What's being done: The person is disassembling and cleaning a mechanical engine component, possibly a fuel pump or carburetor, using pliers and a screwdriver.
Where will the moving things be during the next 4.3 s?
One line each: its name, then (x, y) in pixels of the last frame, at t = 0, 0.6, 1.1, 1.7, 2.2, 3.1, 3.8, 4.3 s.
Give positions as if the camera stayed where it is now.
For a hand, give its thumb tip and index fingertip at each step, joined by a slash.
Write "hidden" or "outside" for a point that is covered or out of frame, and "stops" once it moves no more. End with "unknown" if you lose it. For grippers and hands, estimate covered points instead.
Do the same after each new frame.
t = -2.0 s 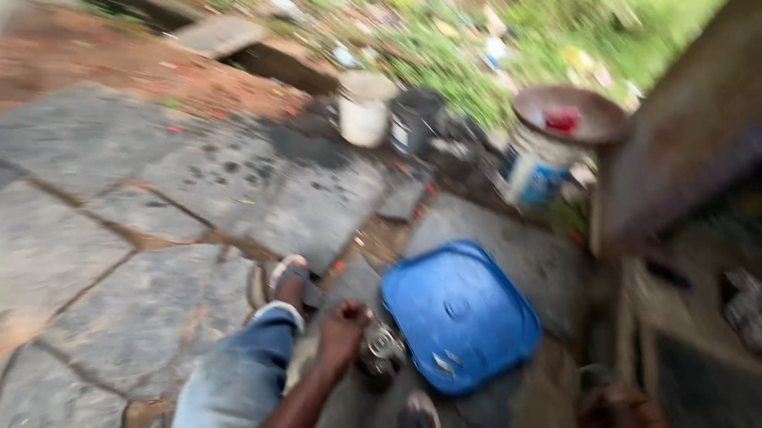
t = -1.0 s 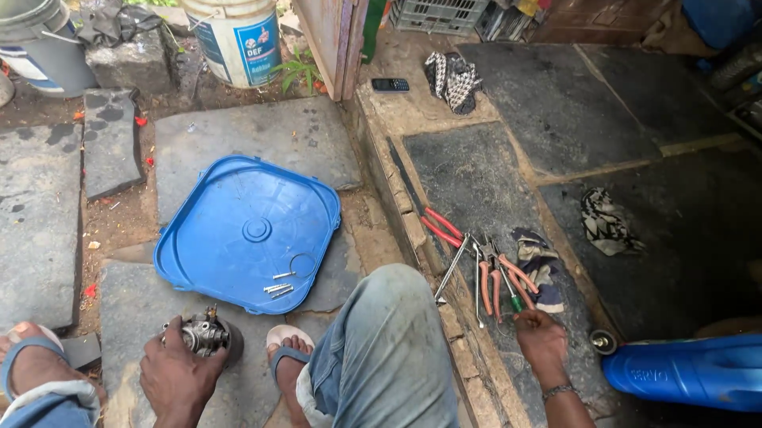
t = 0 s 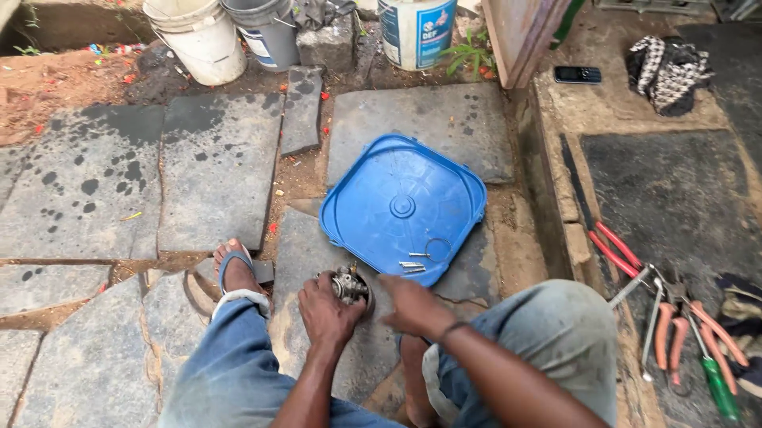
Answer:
silver metal pump housing: (348, 285) (350, 291) (352, 282) (370, 279) (361, 274) (368, 284) (346, 284) (344, 285)
green-handled screwdriver: (710, 366) (710, 366) hidden hidden hidden hidden (698, 346) (495, 340)
left hand: (360, 304)/(330, 276) (361, 306)/(333, 275) (362, 298)/(321, 265) (367, 302)/(337, 271) (338, 281)/(341, 258) (329, 278)/(357, 264) (307, 268)/(346, 255) (289, 273)/(325, 260)
right hand: (381, 318)/(381, 275) (368, 302)/(360, 285) (373, 251)/(353, 263) (389, 253)/(357, 265) (365, 298)/(373, 251) (401, 322)/(404, 277) (688, 366)/(706, 350) (530, 363)/(519, 325)

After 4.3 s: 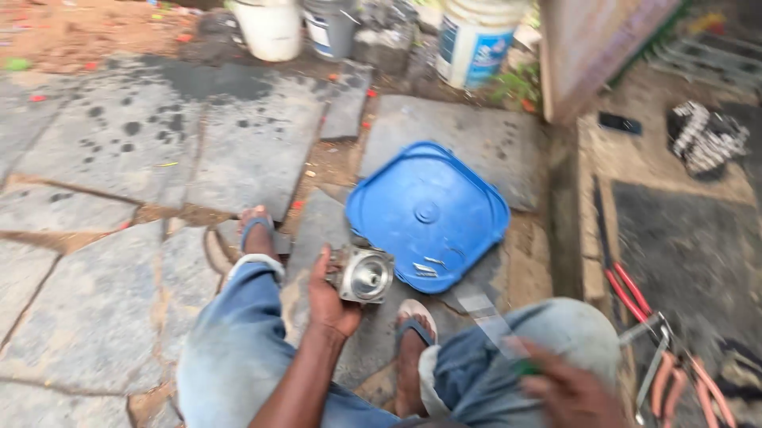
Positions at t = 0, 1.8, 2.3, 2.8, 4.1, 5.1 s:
silver metal pump housing: (364, 275) hidden hidden hidden (330, 322) (321, 321)
left hand: (323, 247)/(358, 243) (267, 218)/(261, 217) (272, 223)/(271, 220) (344, 269)/(326, 252) (334, 318)/(316, 309) (331, 325)/(306, 305)

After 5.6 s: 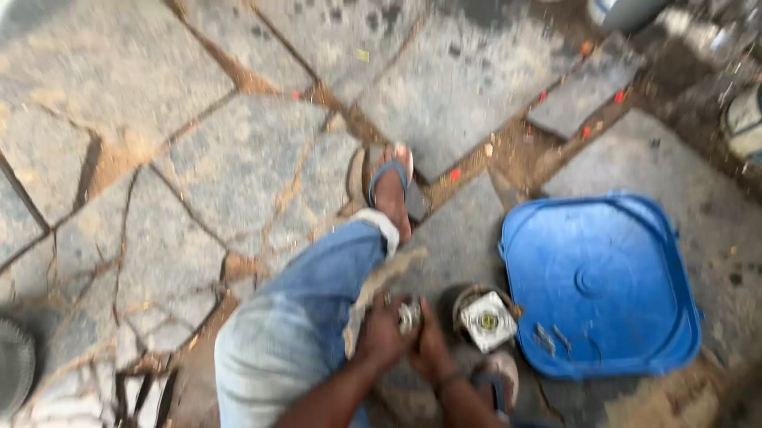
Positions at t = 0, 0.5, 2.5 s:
silver metal pump housing: (407, 317) (402, 310) outside
left hand: (418, 334)/(407, 301) (414, 329)/(399, 297) outside
right hand: (425, 311)/(404, 307) (427, 307)/(405, 308) outside

